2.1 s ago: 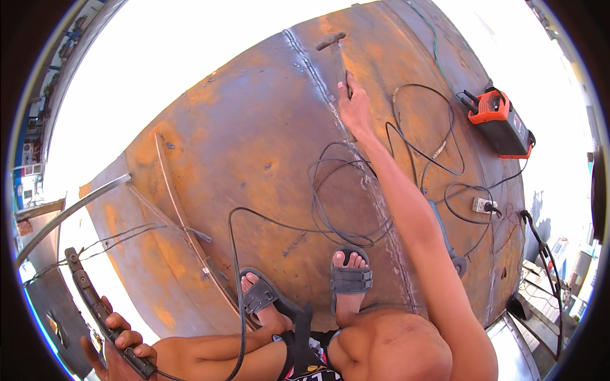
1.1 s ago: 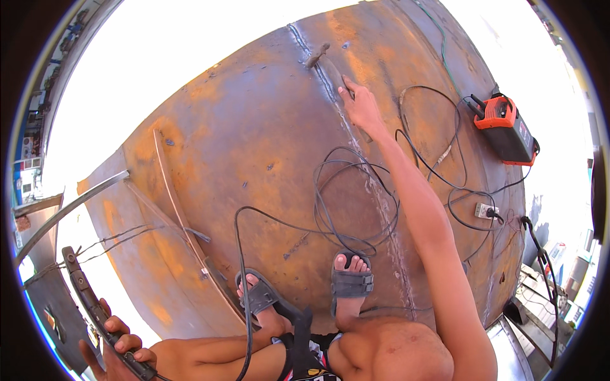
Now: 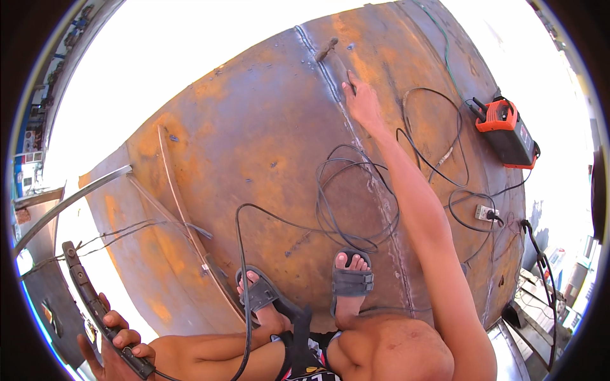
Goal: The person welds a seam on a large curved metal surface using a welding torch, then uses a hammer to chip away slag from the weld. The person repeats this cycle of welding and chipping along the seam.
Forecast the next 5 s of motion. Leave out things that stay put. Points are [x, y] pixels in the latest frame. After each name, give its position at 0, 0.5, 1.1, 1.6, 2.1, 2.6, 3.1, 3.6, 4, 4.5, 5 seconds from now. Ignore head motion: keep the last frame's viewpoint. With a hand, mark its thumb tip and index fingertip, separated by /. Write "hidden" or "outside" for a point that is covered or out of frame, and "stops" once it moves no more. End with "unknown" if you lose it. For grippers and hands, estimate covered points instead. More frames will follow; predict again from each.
hammer with gray handle: [343, 70] [344, 73] [413, 96] [406, 106] stops
black welding electrode holder: [98, 311] [99, 317] [105, 330] [111, 341] [110, 334] [188, 314] [313, 234] [354, 217] [349, 200] [297, 170] [511, 82]
coiled black welding cable: [352, 200] [352, 200] [352, 200] [348, 214] [406, 254] [459, 305] [416, 290] [422, 277] stops
left hand: [81, 336]/[99, 302] [86, 345]/[106, 313] [94, 360]/[110, 326] [101, 365]/[120, 327] [97, 358]/[116, 320] [194, 314]/[207, 298] [315, 244]/[325, 230] [355, 231]/[350, 213] [366, 207]/[357, 205] [315, 176]/[309, 173] [509, 104]/[497, 99]
right hand: [346, 84]/[351, 72] [349, 84]/[355, 76] [406, 106]/[426, 94] [322, 185]/[317, 162] [436, 222]/[434, 218] [444, 293]/[441, 286] [388, 265]/[385, 252] [348, 247]/[362, 215] [343, 240]/[362, 207] [347, 295]/[345, 270] [345, 297]/[346, 277]

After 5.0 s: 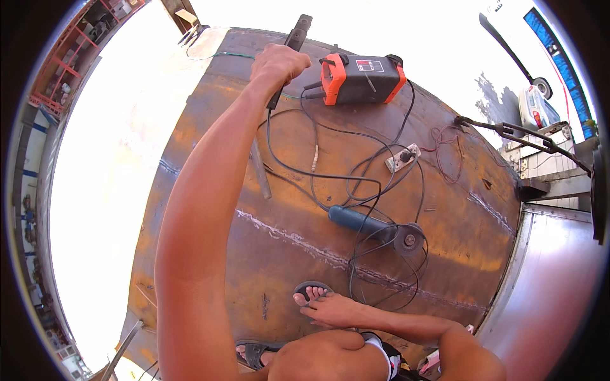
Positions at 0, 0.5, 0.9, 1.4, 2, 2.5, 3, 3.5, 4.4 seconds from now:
black welding electrode holder: [288, 60] [269, 113] [234, 177] [226, 170] [225, 189] [211, 206] [191, 251] [204, 308] [226, 295]
thin welding electrode rod: hidden hidden hidden hidden hidden hidden [381, 331] [384, 287] [343, 239]
left hand: [303, 78]/[293, 86] [290, 120]/[273, 126] [254, 178]/[248, 174] [248, 167]/[242, 165] [243, 183]/[238, 183] [233, 199]/[227, 197] [208, 243]/[203, 240] [208, 294]/[206, 291] [238, 288]/[232, 282]
right hand: [319, 323]/[310, 308] [338, 323]/[329, 308] [436, 311]/[433, 307] [413, 367]/[409, 370] [406, 369]/[402, 372] outside [393, 324]/[394, 325] [380, 288]/[388, 282] [360, 255]/[350, 246]

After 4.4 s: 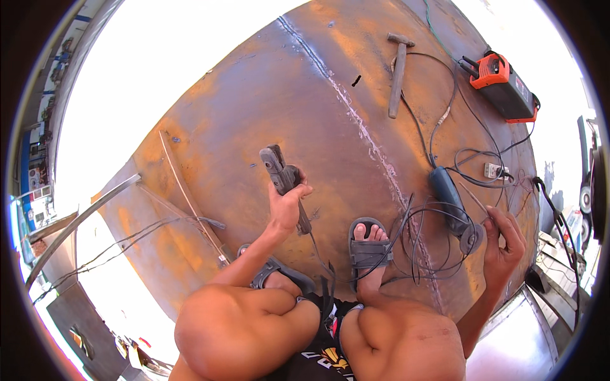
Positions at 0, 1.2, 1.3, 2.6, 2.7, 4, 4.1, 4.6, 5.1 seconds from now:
black welding electrode holder: [285, 188] [288, 186] [295, 178] [440, 220] [439, 222] [398, 169] [397, 167] [395, 168] [397, 172]
thin welding electrode rod: [476, 201] [312, 93] [322, 76] [403, 148] [403, 151] [364, 112] stops
left hand: [306, 187]/[301, 176] [304, 180]/[294, 179] [316, 169]/[302, 166] [401, 137]/[398, 143] [402, 140]/[399, 144] [383, 168]/[385, 158] [381, 166]/[383, 156] [380, 167]/[381, 157] [382, 172]/[390, 167]
right hand: [480, 224]/[480, 211] [323, 172]/[320, 140] [322, 196]/[323, 157] [417, 243]/[437, 214] [420, 243]/[438, 215] [398, 180]/[408, 146] [396, 178]/[407, 144] [395, 179]/[405, 146] [396, 182]/[407, 151]

